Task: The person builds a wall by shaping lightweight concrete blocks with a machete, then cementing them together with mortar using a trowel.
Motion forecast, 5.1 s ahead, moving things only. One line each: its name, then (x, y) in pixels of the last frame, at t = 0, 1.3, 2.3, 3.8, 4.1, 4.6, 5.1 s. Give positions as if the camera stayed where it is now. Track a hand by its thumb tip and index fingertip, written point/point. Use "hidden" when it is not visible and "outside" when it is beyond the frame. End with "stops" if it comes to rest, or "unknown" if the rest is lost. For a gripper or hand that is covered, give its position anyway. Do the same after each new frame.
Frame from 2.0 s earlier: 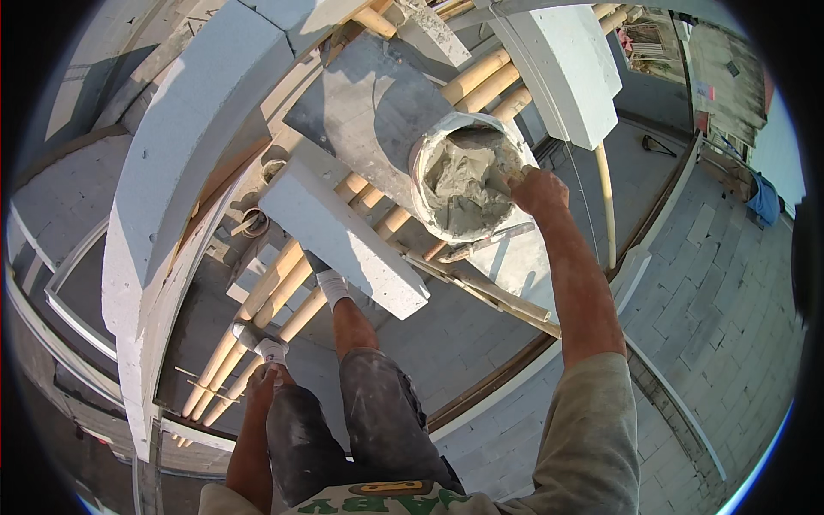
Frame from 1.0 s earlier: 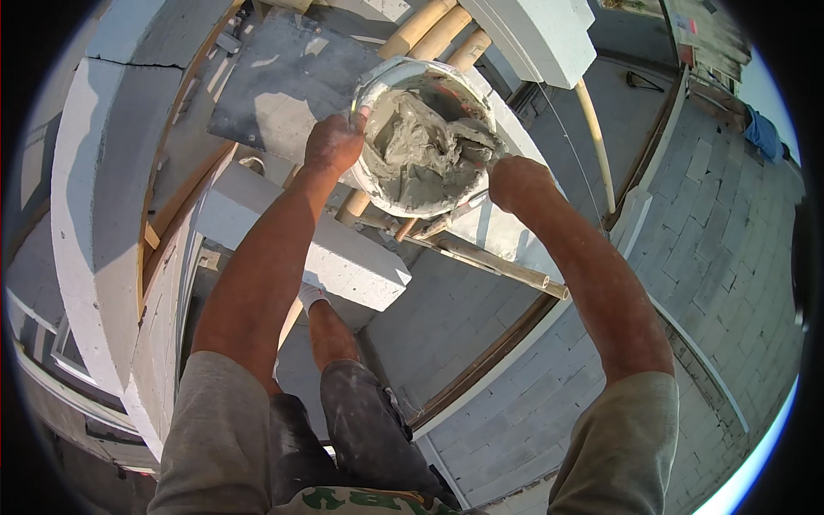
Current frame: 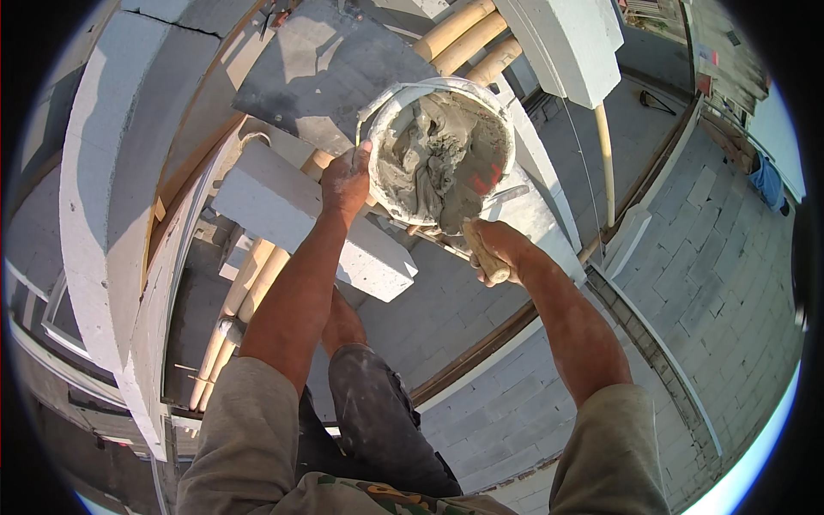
steel trowel with wooden handle: (466, 225) (424, 185) (421, 166) (450, 164) (459, 157) (439, 169) (124, 341)
left hand: (370, 143)/(368, 153) (316, 197)/(311, 191) (201, 283)/(206, 267) (128, 377)/(123, 373) (127, 378)/(124, 374) (135, 390)/(130, 387) (135, 391)/(135, 399)
right hand: (477, 224)/(470, 246) (423, 214)/(417, 222) (407, 195)/(409, 200) (429, 189)/(427, 189) (433, 181)/(434, 184) (425, 209)/(428, 210) (184, 367)/(190, 349)

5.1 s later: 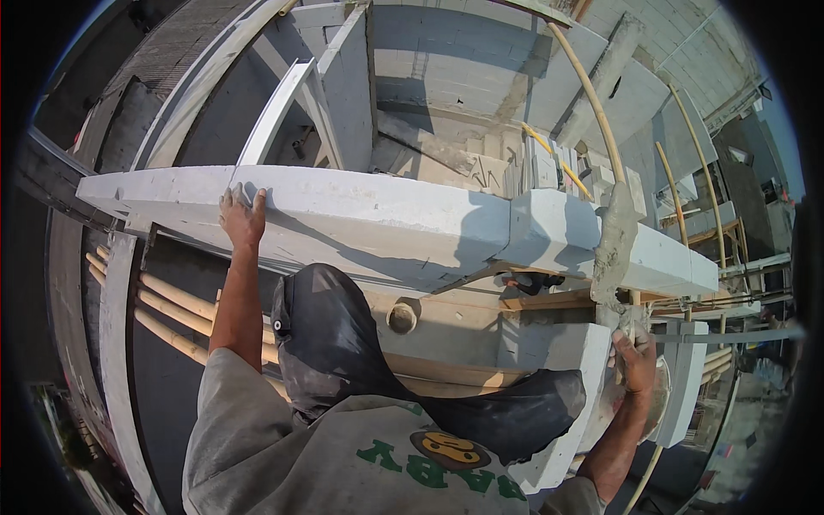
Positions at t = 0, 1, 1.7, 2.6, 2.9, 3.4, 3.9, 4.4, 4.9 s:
steel trowel with wooden handle: (614, 268) (384, 188) (353, 187) (495, 240) (491, 248) (416, 231) (324, 198) (277, 211) (410, 242)
left hand: (260, 193)/(237, 185) (258, 194)/(246, 182) (241, 196)/(241, 184) stops
right hand: (617, 332)/(618, 335) (417, 225)/(427, 204) (386, 222)/(387, 196) (509, 294)/(524, 277) (482, 304)/(499, 294) (403, 289)/(420, 276) (317, 258)/(333, 246) (279, 236)/(281, 248) (417, 272)/(403, 276)

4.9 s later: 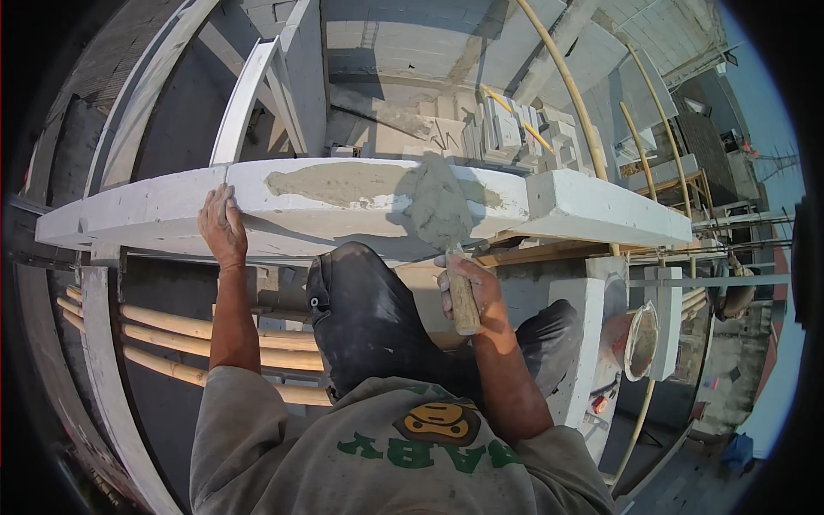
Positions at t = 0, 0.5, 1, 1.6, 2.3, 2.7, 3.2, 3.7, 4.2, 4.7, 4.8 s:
steel trowel with wooden handle: (445, 229) (516, 251) (558, 220) (577, 228) (579, 211) (588, 286) (578, 217) (541, 242) (625, 259) (602, 273) (593, 266)
left hand: (230, 201)/(230, 188) (227, 200)/(226, 186) (226, 193)/(223, 183) (227, 192)/(223, 183) (221, 194)/(218, 184) stops
right hand: (459, 259)/(441, 263) (533, 279)/(513, 280) (557, 294)/(565, 267) (623, 262)/(622, 244) (592, 237)/(573, 243) (605, 317)/(591, 332) (546, 249)/(558, 246) (513, 281)/(530, 279) (591, 318)/(588, 318) (607, 305)/(605, 318) (602, 299)/(600, 316)

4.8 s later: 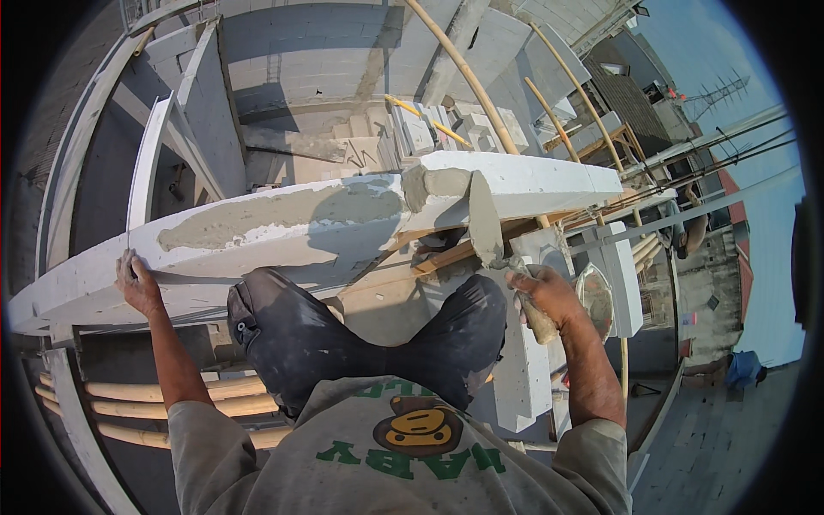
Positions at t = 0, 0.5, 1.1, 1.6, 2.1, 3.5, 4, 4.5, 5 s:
steel trowel with wooden handle: (492, 242) (474, 203) (477, 217) (491, 195) (526, 174) (493, 168) (466, 122) (465, 188) (469, 289)
right hand: (511, 273)/(518, 292) (497, 240)/(521, 237) (493, 250)/(504, 264) (511, 228)/(519, 241) (549, 219)/(558, 208) (533, 209)/(533, 196) (500, 162)/(502, 152) (478, 202)/(473, 220) (480, 316)/(487, 332)

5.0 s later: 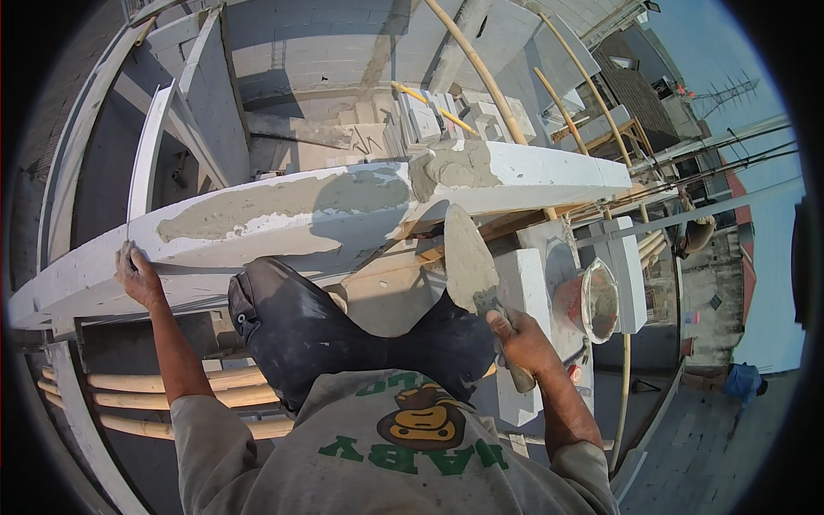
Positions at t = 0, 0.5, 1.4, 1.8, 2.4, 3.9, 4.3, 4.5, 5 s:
steel trowel with wooden handle: (476, 281) (402, 200) (375, 140) (374, 163) (286, 238) (237, 267) (294, 236) (312, 278) (567, 257)
right hand: (487, 308)/(493, 325) (431, 228)/(448, 228) (393, 153)/(402, 153) (404, 192)/(428, 184) (313, 276)/(335, 256) (275, 319)/(288, 297) (311, 301)/(325, 279) (346, 328)/(357, 307) (567, 344)/(583, 332)

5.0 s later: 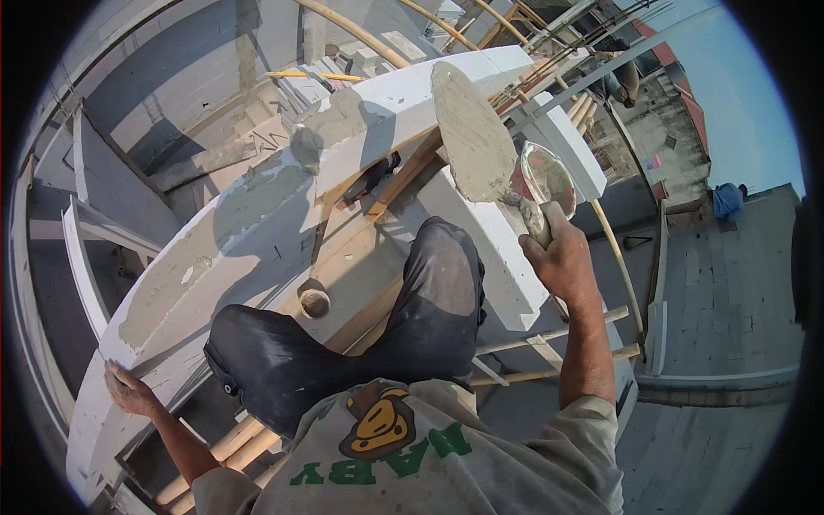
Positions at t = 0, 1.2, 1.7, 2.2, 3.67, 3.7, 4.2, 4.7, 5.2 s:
steel trowel with wooden handle: (489, 161) (560, 202) (578, 165) (220, 197) (145, 310) (149, 308) (170, 346) (178, 308) (165, 329)
left hand: (114, 367)/(108, 362) (162, 358)/(142, 367) (129, 376)/(115, 384) (121, 348)/(109, 350) (120, 354)/(110, 344) (120, 354)/(110, 345) (118, 359)/(108, 349) stops
right hand: (528, 247)/(540, 229) (573, 216)/(574, 219) (590, 199)/(588, 200) (299, 218)/(286, 188) (145, 294)/(169, 297) (148, 295)/(172, 298) (176, 340)/(195, 323) (195, 322)/(216, 310) (188, 351)/(207, 333)

